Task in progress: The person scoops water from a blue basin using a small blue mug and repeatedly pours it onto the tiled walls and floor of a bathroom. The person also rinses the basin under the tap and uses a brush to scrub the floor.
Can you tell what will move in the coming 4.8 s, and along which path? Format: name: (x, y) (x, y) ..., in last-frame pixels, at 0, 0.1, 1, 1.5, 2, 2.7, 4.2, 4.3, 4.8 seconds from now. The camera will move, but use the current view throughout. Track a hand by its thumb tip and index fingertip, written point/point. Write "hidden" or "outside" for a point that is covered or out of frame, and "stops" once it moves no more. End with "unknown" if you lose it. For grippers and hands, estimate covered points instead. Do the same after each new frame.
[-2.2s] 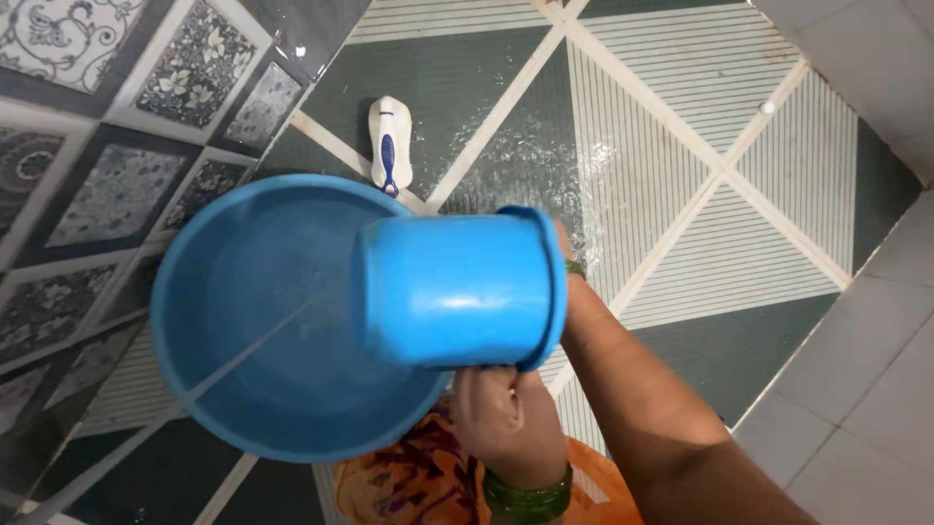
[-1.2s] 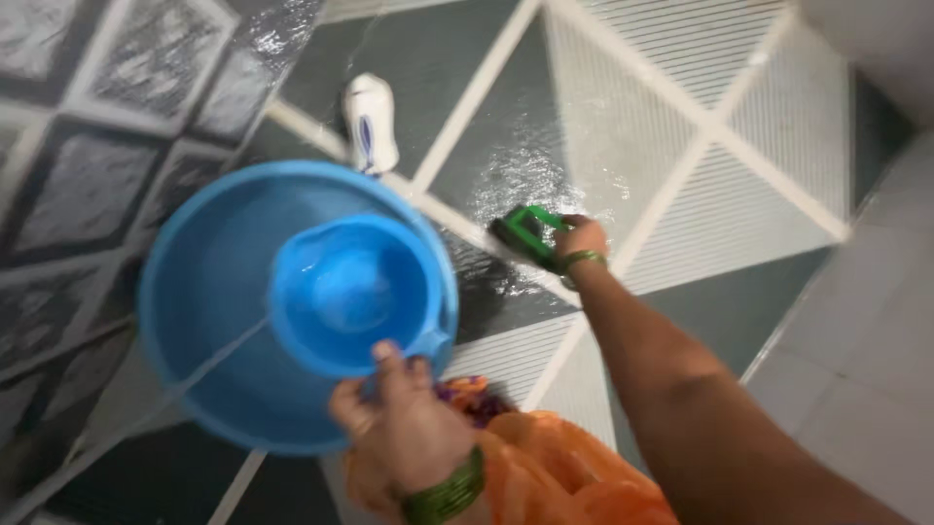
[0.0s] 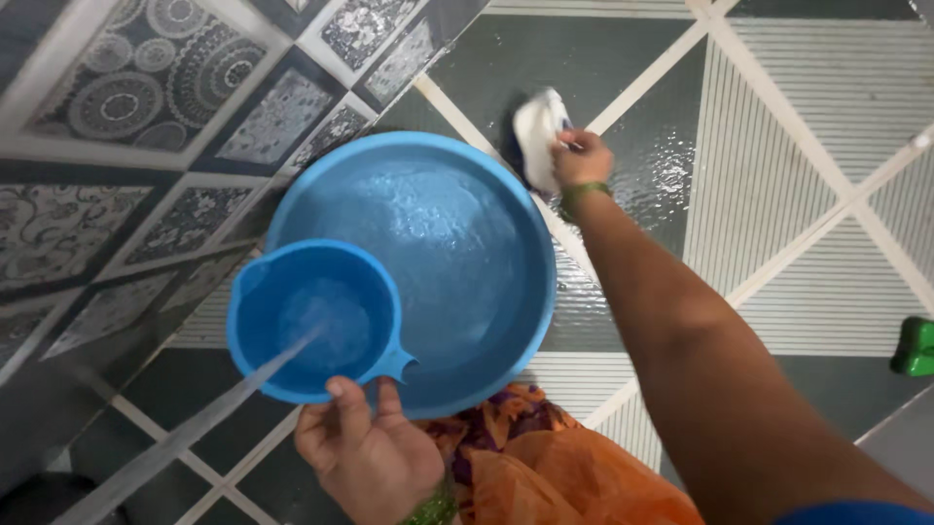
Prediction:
small blue plastic mug: (317, 319) (331, 312) (600, 268) (547, 303) (433, 336) (504, 239) (688, 509) (693, 501) (639, 337)
white and blue scrub brush: (541, 140) (571, 166) (672, 210) outside outside outside stops
left hand: (339, 382)/(334, 392) (354, 375)/(339, 388) (672, 346)/(656, 346) (573, 343)/(548, 357) (478, 346)/(452, 344) (513, 340)/(498, 324) (621, 354)/(606, 334) (621, 354)/(606, 335) (587, 363)/(571, 343)
right hand: (551, 148)/(562, 136) (596, 173)/(607, 167) (643, 234)/(638, 224) (853, 287)/(889, 275) (455, 339)/(454, 324) (533, 293)/(522, 285) (702, 500)/(700, 497) (695, 465)/(695, 463) (652, 301)/(651, 302)

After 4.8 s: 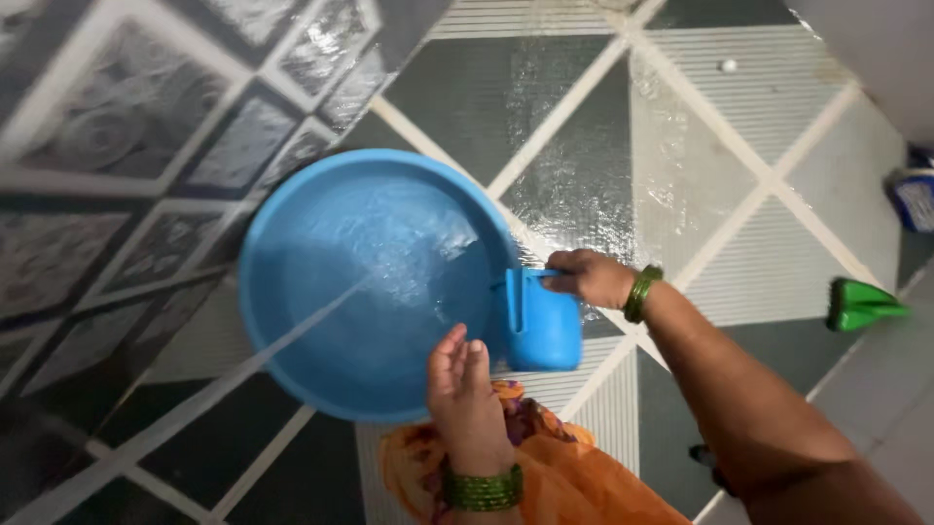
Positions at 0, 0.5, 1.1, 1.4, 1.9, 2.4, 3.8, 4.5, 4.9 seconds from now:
small blue plastic mug: (541, 319) (413, 289) (381, 187) (381, 201) (284, 300) outside outside (147, 438) (382, 292)
left hand: (471, 344)/(462, 329) (437, 391)/(419, 377) (360, 303)/(329, 282) (363, 298)/(336, 278) (314, 395)/(252, 337) outside outside outside outside/(75, 522)
right hand: (546, 283)/(550, 285) (424, 312)/(418, 296) (384, 246)/(389, 242) (392, 258)/(397, 252) (334, 341)/(325, 324) outside (300, 507)/(285, 489) (242, 355)/(255, 337) (376, 287)/(401, 266)

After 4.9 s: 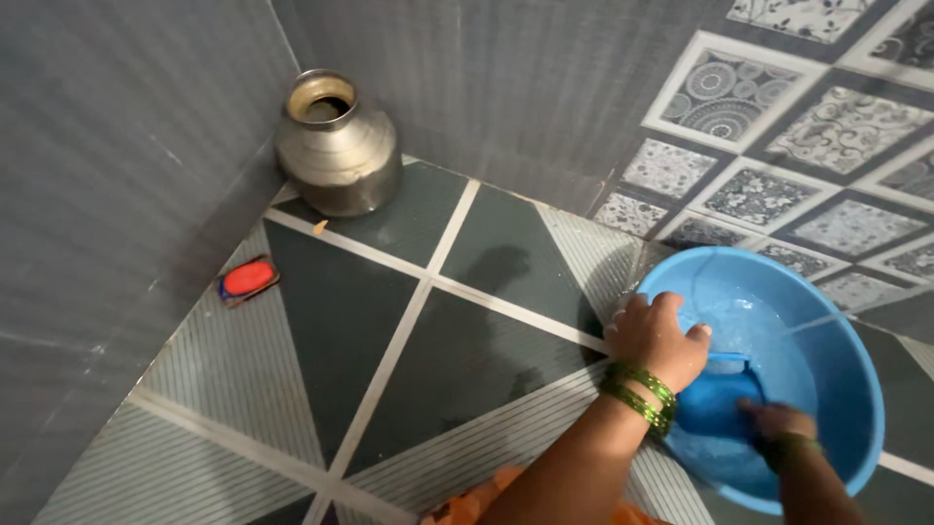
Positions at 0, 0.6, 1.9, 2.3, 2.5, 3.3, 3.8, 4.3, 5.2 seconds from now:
small blue plastic mug: (718, 401) (690, 421) (759, 421) (691, 330) (682, 323) (615, 299) (662, 376) (695, 417) (517, 309)
large blue plastic basin: (756, 379) (756, 379) (756, 379) (756, 379) (756, 379) (756, 379) (698, 370) (725, 370) outside
left hand: (705, 328)/(674, 301) (689, 292)/(662, 272) (687, 335)/(657, 318) (668, 322)/(642, 306) (631, 298)/(611, 288) (574, 321)/(555, 302) (612, 408)/(597, 397) (618, 398)/(594, 372) (590, 485)/(574, 469)
right hand: (734, 394)/(748, 403) (681, 415)/(680, 400) (708, 445)/(707, 435) (689, 364)/(691, 356) (681, 362)/(686, 352) (673, 297)/(660, 299) (713, 376)/(695, 390) (724, 394)/(728, 404) (552, 314)/(555, 309)

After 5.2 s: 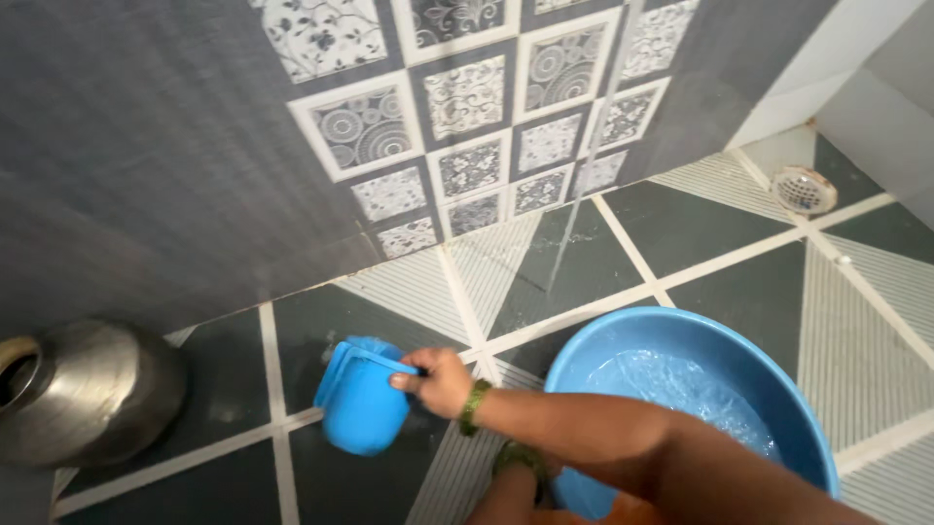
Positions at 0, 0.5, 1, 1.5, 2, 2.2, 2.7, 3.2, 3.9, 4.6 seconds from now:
small blue plastic mug: (365, 397) (477, 313) (568, 346) (585, 345) (515, 247) (522, 283) (556, 222) (558, 264) outside outside
large blue plastic basin: (689, 430) (643, 436) (582, 371) (549, 310) (548, 299) (548, 292) (562, 323) stops
left hand: (551, 473)/(535, 467) (524, 420)/(508, 430) (468, 370)/(459, 389) (451, 318)/(445, 339) (449, 309)/(439, 323) (456, 304)/(438, 313) (554, 268)/(539, 228) (551, 317)/(538, 298) outside outside
right hand: (398, 379)/(402, 369) (512, 293)/(511, 299) (585, 313)/(589, 328) (569, 314)/(584, 313) (535, 274)/(534, 269) (536, 294)/(535, 282) (571, 259)/(568, 250) (574, 301)/(573, 286) outside (611, 512)/(608, 501)

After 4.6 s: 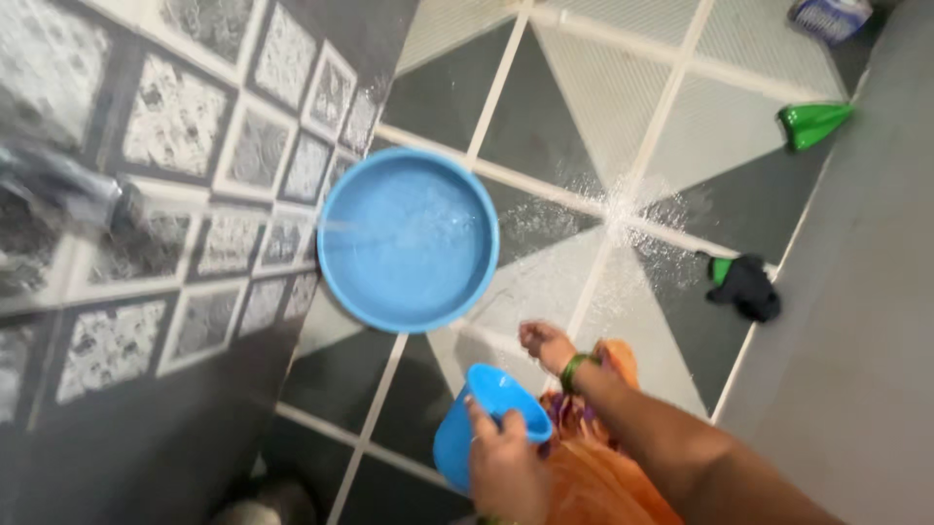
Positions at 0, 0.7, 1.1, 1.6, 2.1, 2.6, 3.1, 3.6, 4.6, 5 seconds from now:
small blue plastic mug: (485, 426) (393, 273) (384, 251) (349, 165) (456, 290) (431, 193) (385, 235) (373, 245) (495, 172) (541, 181)
large blue plastic basin: (407, 239) (407, 239) (407, 239) (407, 239) (407, 239) (407, 239) (407, 239) (369, 236) (347, 251) (347, 251)
left hand: (531, 435)/(513, 412) (441, 325)/(421, 316) (411, 290)/(371, 288) (418, 291)/(391, 285) (411, 289)/(395, 291) (408, 280)/(394, 278) (349, 309)/(324, 308) (301, 292)/(286, 289) (335, 232)/(327, 229) (324, 143)/(326, 150)
right hand: (521, 334)/(517, 326) (431, 273)/(410, 263) (418, 258)/(422, 264) (403, 201)/(398, 203) (485, 295)/(489, 291) (457, 202)/(460, 189) (416, 259)/(417, 248) (401, 238)/(412, 244) (534, 184)/(541, 179) (525, 174)/(536, 157)

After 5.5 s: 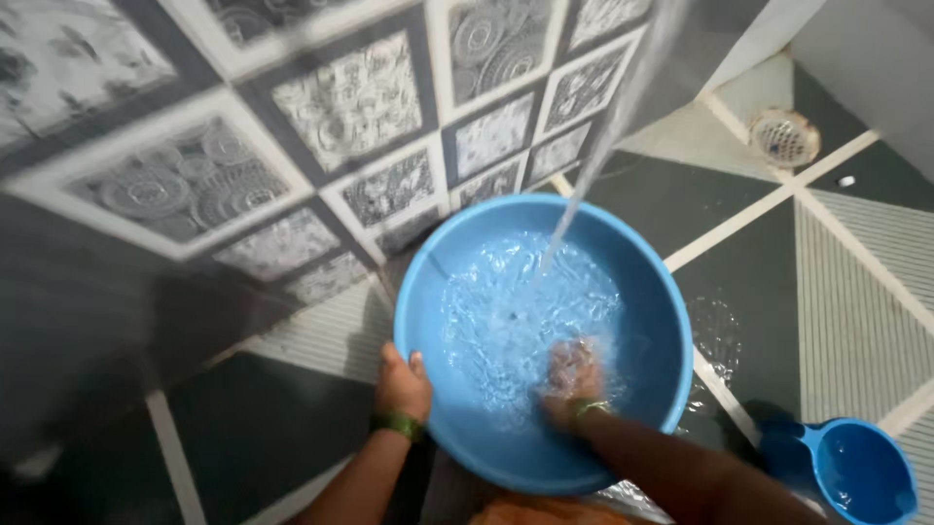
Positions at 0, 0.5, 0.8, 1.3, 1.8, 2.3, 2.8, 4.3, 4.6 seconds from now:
large blue plastic basin: (543, 343) (538, 336) (538, 337) (546, 346) (564, 328) (572, 315) (554, 324) stops
left hand: (424, 349)/(402, 340) (423, 354)/(407, 346) (427, 356)/(414, 349) (433, 356)/(415, 344) (465, 319)/(472, 279) (462, 329)/(459, 316) (460, 325)/(462, 294) (463, 332)/(465, 332) (463, 334)/(466, 335)
right hand: (538, 401)/(544, 372) (493, 369)/(481, 335) (506, 366)/(500, 331) (514, 383)/(502, 346) (538, 350)/(540, 308) (555, 336)/(563, 294) (571, 361)/(584, 318) (549, 405)/(541, 358) (541, 372)/(539, 341)

